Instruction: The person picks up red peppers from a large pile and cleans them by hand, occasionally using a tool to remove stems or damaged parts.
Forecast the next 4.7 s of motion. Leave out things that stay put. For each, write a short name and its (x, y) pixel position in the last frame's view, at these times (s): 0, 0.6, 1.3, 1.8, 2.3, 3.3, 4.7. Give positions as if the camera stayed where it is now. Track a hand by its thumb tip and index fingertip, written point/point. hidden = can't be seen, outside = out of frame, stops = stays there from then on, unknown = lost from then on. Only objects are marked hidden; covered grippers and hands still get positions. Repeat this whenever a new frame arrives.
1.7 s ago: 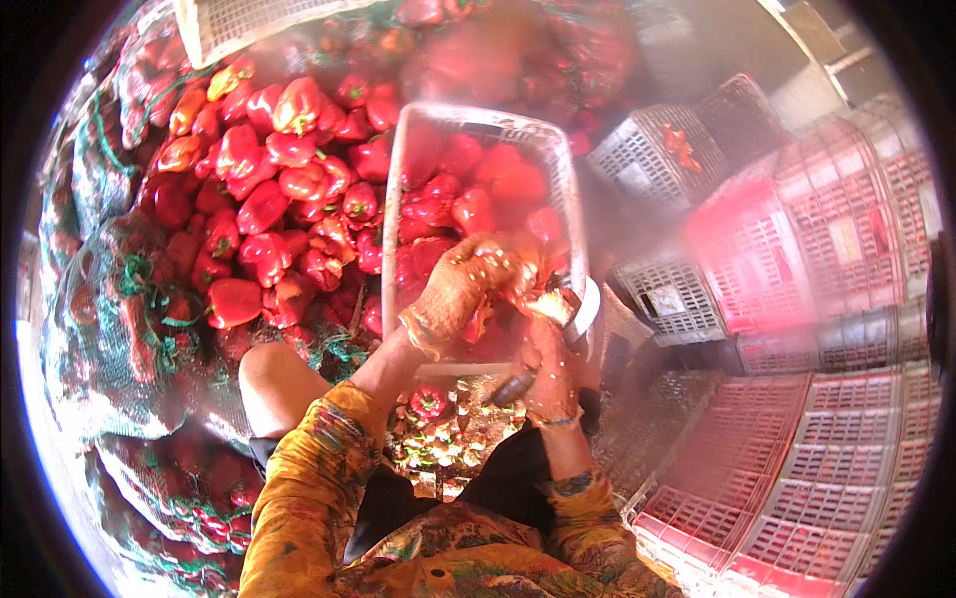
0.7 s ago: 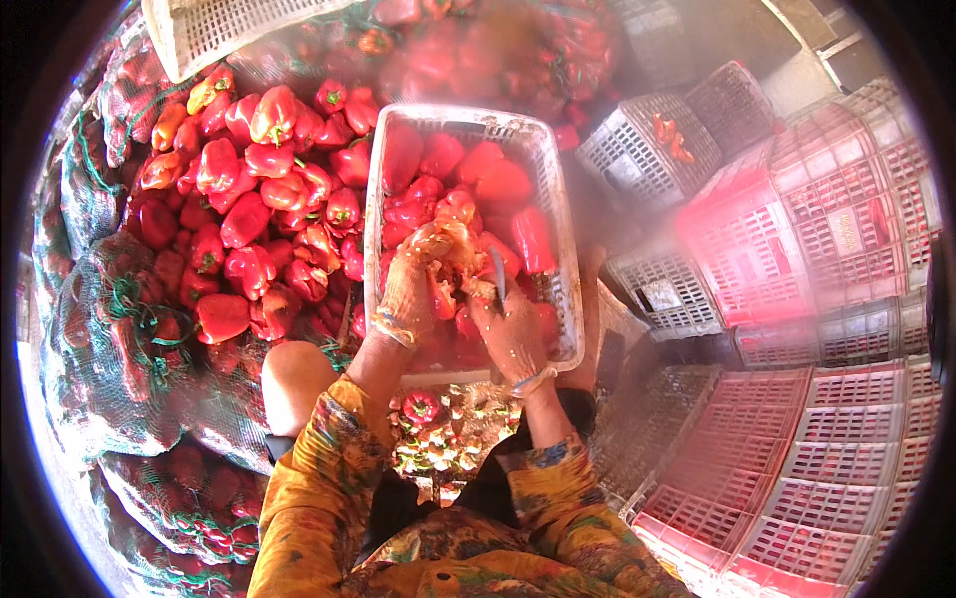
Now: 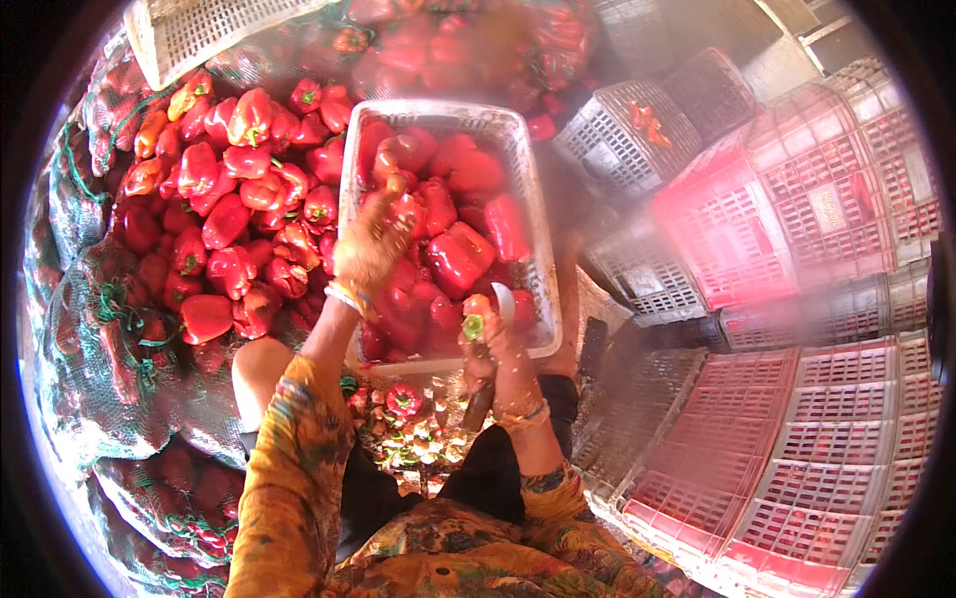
curved knife: (499, 329) (464, 329) (450, 420) (311, 319) (369, 316) (536, 307) hidden
pepper core with green stem: (476, 317) (434, 350) (419, 420) hidden hidden hidden hidden
split red pepper: (287, 275) (287, 275) (287, 275) (287, 275) (306, 268) (502, 313) hidden
bruised red pepper: (255, 311) (255, 311) (255, 311) (255, 311) (255, 311) hidden (297, 277)
left hand: (412, 226)/(417, 213) (439, 318)/(442, 320) (417, 311)/(421, 312) (317, 291)/(321, 267) (329, 297)/(339, 279) (220, 254)/(236, 232) (306, 286)/(313, 269)
right hand: (495, 324)/(470, 318) (441, 344)/(445, 319) (415, 431)/(414, 404) (322, 328)/(331, 316) (314, 309)/(324, 299) (537, 309)/(544, 278) (303, 271)/(316, 250)

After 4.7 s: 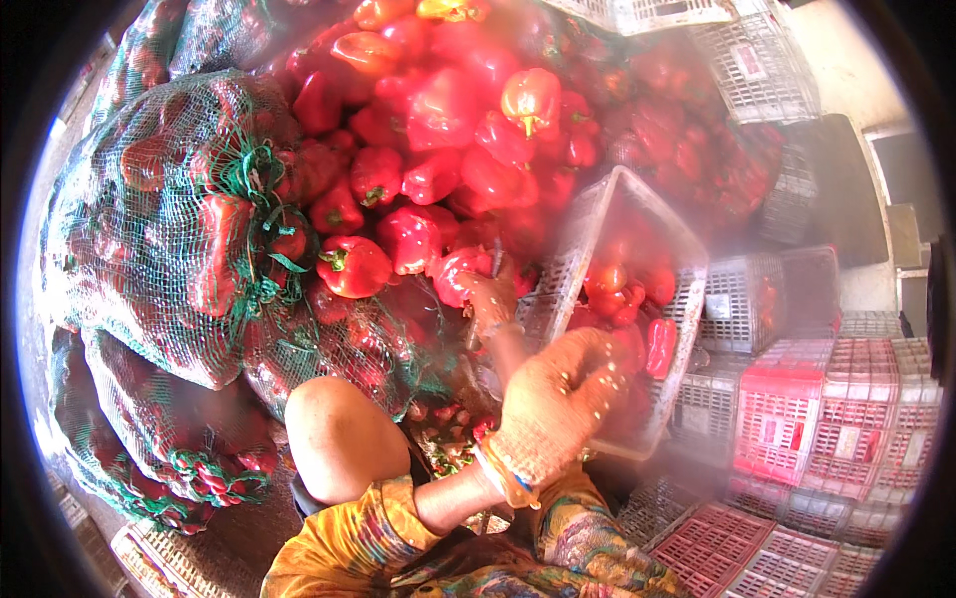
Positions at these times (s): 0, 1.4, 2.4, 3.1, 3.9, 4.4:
curved knife: hidden (660, 378) (681, 390) (663, 395) (606, 393) (648, 420)
bruised red pepper: (463, 275) (626, 364) (628, 353) (625, 374) (589, 329) (589, 329)
left hand: (610, 369)/(614, 352) (611, 388)/(628, 333) (623, 334)/(618, 311) (632, 364)/(634, 359) (568, 344)/(571, 335) (536, 401)/(546, 391)
right hand: (465, 270)/(482, 253) (646, 374)/(639, 369) (681, 375)/(678, 367) (660, 379)/(644, 377) (601, 402)/(624, 385) (662, 378)/(663, 367)

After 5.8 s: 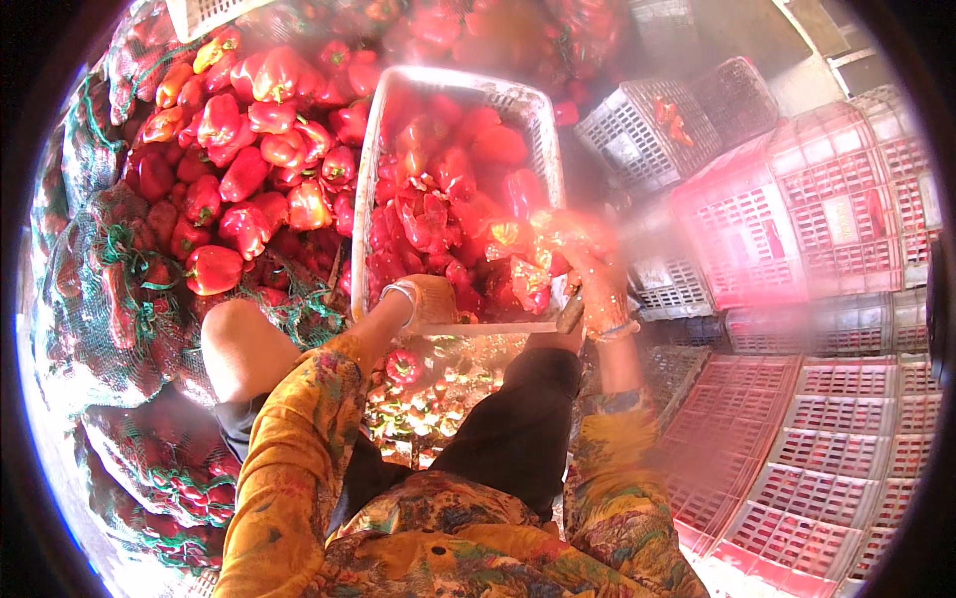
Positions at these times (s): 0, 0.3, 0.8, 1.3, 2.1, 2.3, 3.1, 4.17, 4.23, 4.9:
curved knife: (580, 296) (585, 263) (511, 261) (454, 349) (594, 193) (626, 157) (596, 143) (643, 215) (641, 231) (572, 208)
soft damaged red pepper: (523, 257) (510, 228) (414, 244) (451, 205) (451, 205) (451, 205) (467, 205) hidden hidden hidden
left hand: (435, 327)/(436, 320) (447, 306)/(450, 298) (367, 299)/(378, 305) (394, 359)/(396, 348) (485, 467)/(493, 466) (515, 420)/(513, 419) (455, 227)/(443, 199) (440, 295)/(429, 290) (445, 297)/(438, 293) (528, 302)/(522, 287)
right hand: (564, 245)/(571, 224) (574, 213)/(572, 200) (478, 198)/(477, 189) (446, 356)/(448, 322) (573, 184)/(564, 188) (602, 131)/(596, 136) (587, 112)/(570, 121) (638, 154)/(624, 157) (619, 185)/(609, 185) (554, 212)/(545, 203)

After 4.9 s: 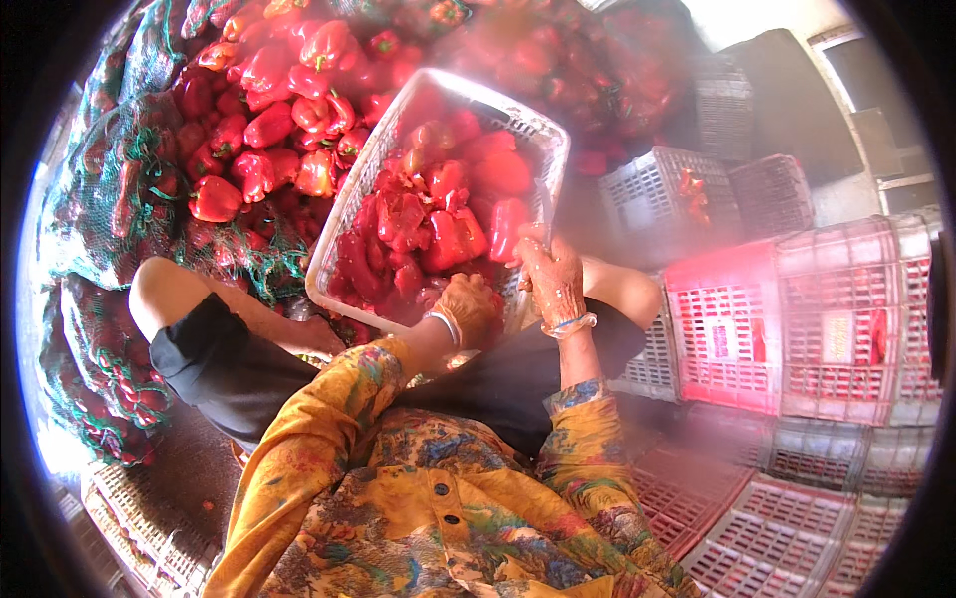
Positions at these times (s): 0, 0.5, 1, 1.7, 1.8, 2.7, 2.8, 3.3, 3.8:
curved knife: (544, 247) (484, 230) (487, 230) (501, 222) (504, 212) (478, 247) (471, 255) (508, 249) (483, 201)
dark red pepper: (481, 299) (448, 234) (447, 243) (434, 265) (448, 252) (441, 282) (443, 297) (472, 276) (446, 226)
left hand: (480, 327)/(480, 312) (447, 245)/(448, 229) (424, 222)/(433, 218) (409, 212)/(422, 210) (428, 223)/(435, 212) (430, 245)/(456, 241) (427, 244)/(459, 251) (379, 353)/(377, 343) (423, 246)/(420, 204)
right hand: (522, 244)/(519, 235) (458, 243)/(465, 220) (455, 241)/(451, 242) (462, 231)/(457, 223) (467, 227)/(465, 218) (447, 259)/(444, 243) (452, 271)/(447, 256) (485, 256)/(478, 256) (463, 196)/(453, 205)

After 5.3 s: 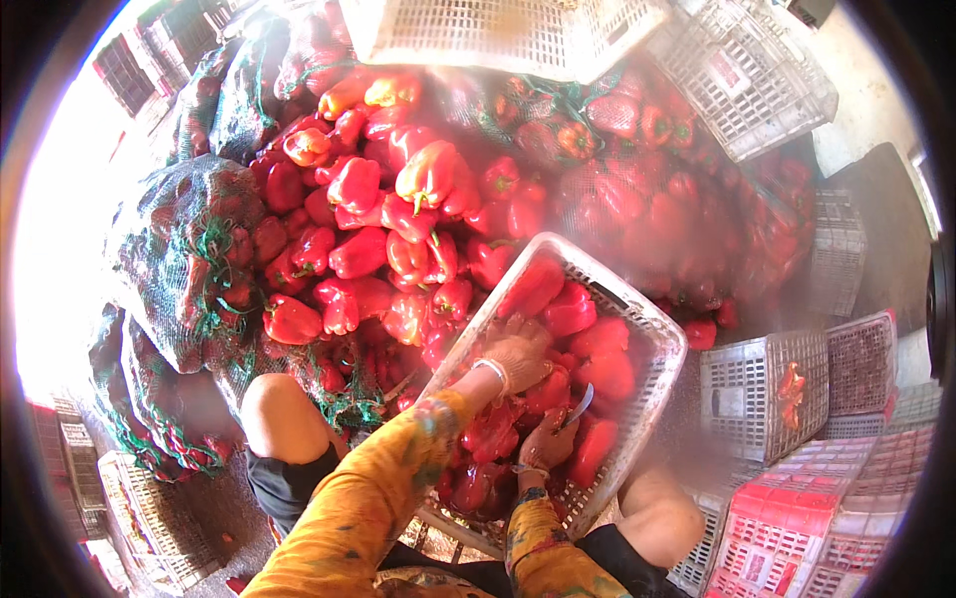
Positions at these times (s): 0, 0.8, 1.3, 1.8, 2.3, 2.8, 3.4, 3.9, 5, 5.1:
curved knife: (577, 410) (579, 408) (523, 501) (477, 516) (585, 520) (547, 454) (561, 485) (570, 507) (585, 445) (586, 443)
large red bell pepper: (429, 175) (422, 235) (419, 473) (434, 504) (465, 465) (502, 431) (511, 463) (528, 423) (546, 432) (556, 430)
pepper core with green stem: hidden hidden hidden hidden hidden hidden hidden (547, 467) (518, 459) (510, 456)
left hand: (548, 362)/(541, 334) (428, 242)/(424, 196) (379, 478)/(421, 389) (432, 539)/(447, 421) (431, 474)/(465, 401) (511, 470)/(496, 405) (503, 472)/(516, 430) (486, 394)/(514, 385) (515, 474)/(534, 440) (497, 473)/(526, 437)
right hand: (561, 408)/(564, 411) (567, 404)/(564, 407) (497, 516)/(490, 509) (466, 531)/(462, 534) (521, 528)/(544, 497) (512, 472)/(553, 416) (542, 495)/(530, 453) (566, 476)/(548, 466) (561, 455)/(556, 435) (583, 457)/(580, 433)

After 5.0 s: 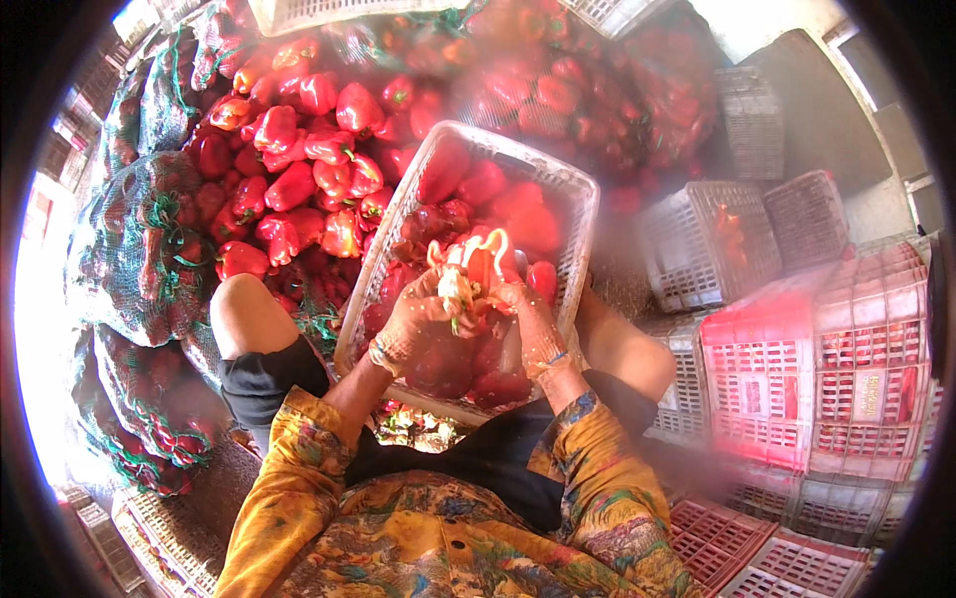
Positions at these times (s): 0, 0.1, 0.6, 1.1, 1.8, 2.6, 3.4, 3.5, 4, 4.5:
curved knife: (520, 277) (520, 275) (523, 269) (491, 255) (484, 251) (458, 353) (452, 319) (440, 364) (487, 355) (494, 392)
large red bell pepper: (478, 269) (484, 258) (512, 238) stops
orange-red bell pepper: (342, 233) (342, 233) (342, 233) (342, 233) (354, 240) (425, 276) (419, 276) (400, 274) (437, 309) (487, 308)
left hand: (455, 302)/(467, 274) (433, 290)/(456, 264) (412, 418)/(429, 375) (341, 264)/(330, 251) (350, 249)/(341, 238) (385, 298)/(401, 244) (426, 293)/(408, 253) (404, 272)/(391, 241) (424, 297)/(436, 273) (460, 288)/(458, 262)
right hand: (499, 287)/(492, 278) (518, 279)/(512, 267) (503, 268)/(510, 261) (490, 275)/(486, 253) (475, 279)/(477, 259) (440, 297)/(465, 250) (436, 333)/(444, 357) (431, 369)/(444, 381) (460, 325)/(473, 300) (531, 325)/(500, 331)

